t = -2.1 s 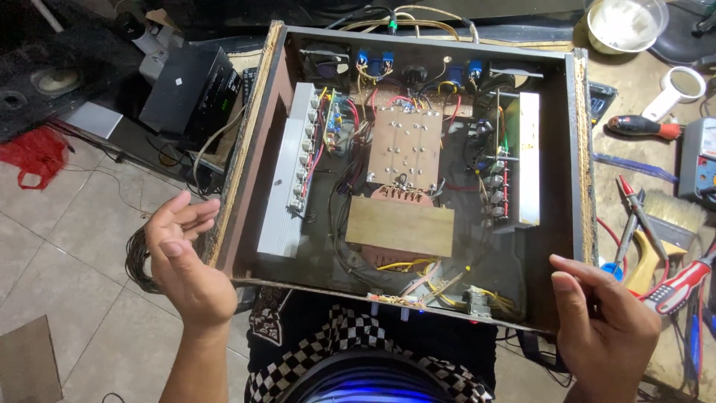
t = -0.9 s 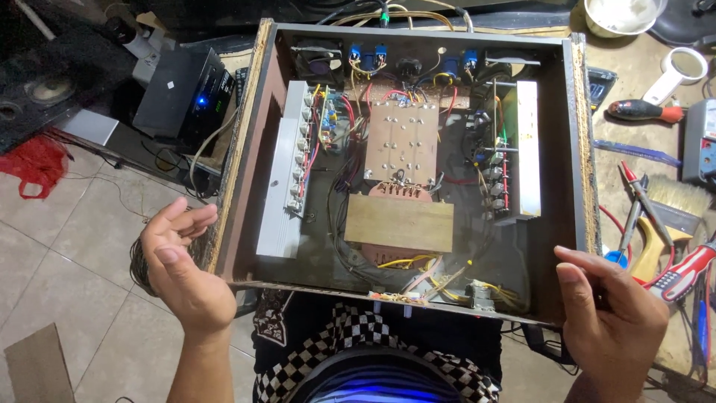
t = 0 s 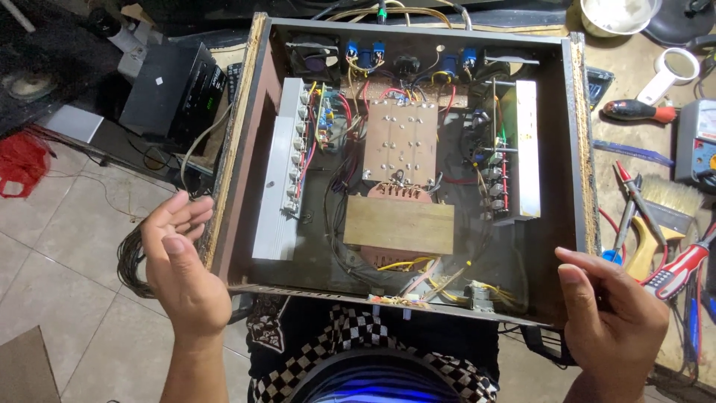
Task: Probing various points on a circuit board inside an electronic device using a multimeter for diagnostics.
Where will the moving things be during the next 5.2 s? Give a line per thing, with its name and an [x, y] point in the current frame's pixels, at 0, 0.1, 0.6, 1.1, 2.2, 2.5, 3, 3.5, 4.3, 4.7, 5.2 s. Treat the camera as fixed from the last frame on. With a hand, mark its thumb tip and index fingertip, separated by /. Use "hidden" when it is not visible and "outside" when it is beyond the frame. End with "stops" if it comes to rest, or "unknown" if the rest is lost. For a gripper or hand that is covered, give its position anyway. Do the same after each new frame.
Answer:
red-tipped multimeter probe: [639, 203] [639, 203] [639, 203] [639, 203] [639, 203] [635, 185] [611, 181] [713, 287] [668, 321] stops
gray multimeter probe with black lead: [626, 216] [626, 216] [626, 216] [626, 216] [626, 216] [629, 203] [633, 182] [698, 297] [650, 316] [646, 315] [648, 322]
gray amplifier control knob: [407, 313] [407, 313] [407, 313] [407, 313] [407, 313] [407, 313] [407, 313] [407, 313] [403, 302] stops
left hand: [169, 240]/[185, 195] [170, 240]/[187, 195] [169, 237]/[186, 195] [171, 230]/[197, 195] [185, 227]/[195, 197] [189, 226]/[197, 198] [174, 235]/[190, 203] [354, 354]/[363, 355] [394, 309]/[411, 310] [397, 312]/[410, 313] [383, 304]/[410, 308]
right hand: [564, 267]/[570, 253] [565, 267]/[570, 252] [580, 267]/[579, 256] [607, 266]/[589, 262] outside [632, 209]/[648, 211] [632, 199]/[648, 190] [665, 313]/[669, 303] [607, 332]/[620, 331] stops

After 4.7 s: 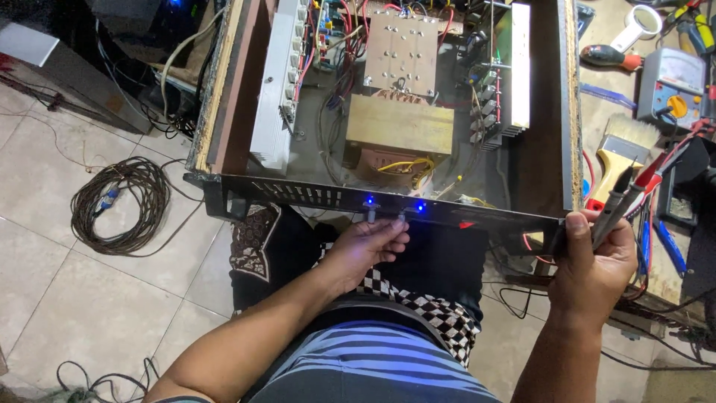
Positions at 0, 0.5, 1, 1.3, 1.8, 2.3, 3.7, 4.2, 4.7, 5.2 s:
red-tipped multimeter probe: [626, 201] [627, 205] [627, 204] [626, 208] [625, 203] [677, 311] outside outside outside outside
gray multimeter probe with black lead: [613, 199] [614, 205] [615, 203] [614, 204] [610, 204] [669, 315] outside outside outside outside
left hand: [397, 226]/[407, 231] [383, 222]/[406, 228] [392, 224]/[410, 227] [394, 224]/[408, 227] [384, 221]/[407, 235] [389, 274]/[399, 276] outside outside outside outside
right hand: [580, 219]/[588, 220] [584, 218]/[591, 219] [581, 218]/[588, 220] [579, 218]/[586, 221] [579, 218]/[588, 219] [691, 283]/[676, 292] outside outside outside outside

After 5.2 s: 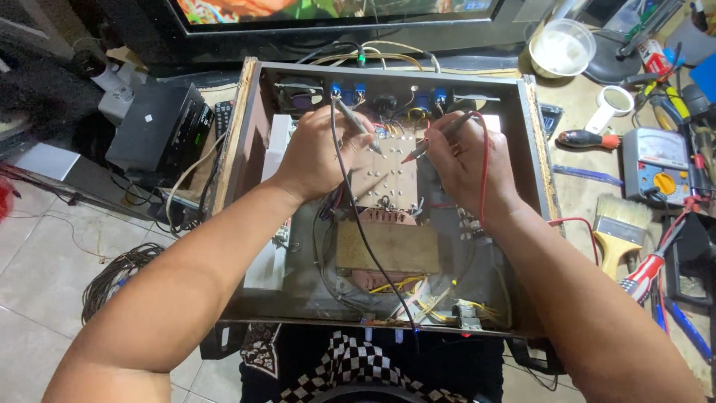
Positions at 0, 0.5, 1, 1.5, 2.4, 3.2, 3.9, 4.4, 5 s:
red-tipped multimeter probe: [439, 137] [432, 141] [431, 141] [439, 129] [426, 119] [422, 120] [427, 117] [437, 118] [440, 118]
right hand: [435, 133]/[430, 136] [429, 139]/[424, 141] [427, 139]/[423, 143] [417, 143]/[431, 149] [423, 144]/[431, 140] [422, 138]/[425, 141] [426, 136]/[429, 136] stops

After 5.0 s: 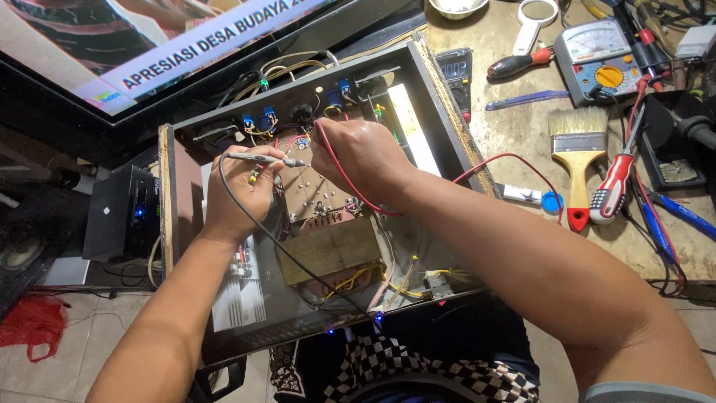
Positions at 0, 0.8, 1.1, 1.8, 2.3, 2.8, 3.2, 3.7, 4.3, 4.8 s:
red-tipped multimeter probe: [318, 128] [310, 132] [310, 132] [314, 126] [294, 128] [266, 178] [285, 175] [313, 139] [315, 163] [314, 166]
gray multimeter probe with black lead: [265, 159] [262, 157] [264, 156] [262, 156] [274, 182] [292, 218] [300, 212] [253, 174] [254, 159] [267, 157]
left hand: [282, 164]/[281, 158] [284, 164]/[282, 157] [285, 164]/[283, 157] [282, 163]/[281, 158] [293, 174]/[287, 165] [276, 180]/[268, 179] [292, 186]/[281, 179] [268, 181]/[263, 178] [269, 171]/[269, 167] [283, 162]/[275, 160]
right hand: [313, 147]/[327, 150] [316, 153]/[326, 150] [314, 152]/[326, 149] [316, 149]/[328, 145] [299, 144]/[283, 132] [283, 195]/[260, 178] [277, 186]/[260, 170] [303, 149]/[297, 138] [312, 165]/[312, 165] [312, 166]/[311, 165]

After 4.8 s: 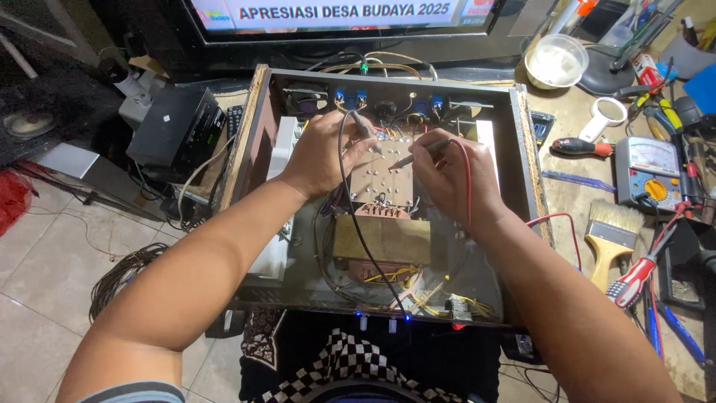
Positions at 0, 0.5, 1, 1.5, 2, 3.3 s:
red-tipped multimeter probe: [420, 154] [408, 156] [405, 158] [405, 156] [413, 144] [410, 138]
right hand: [420, 153]/[413, 152] [409, 156]/[400, 160] [401, 160]/[396, 158] [399, 162]/[395, 159] [404, 157]/[406, 158] [402, 156]/[407, 153]

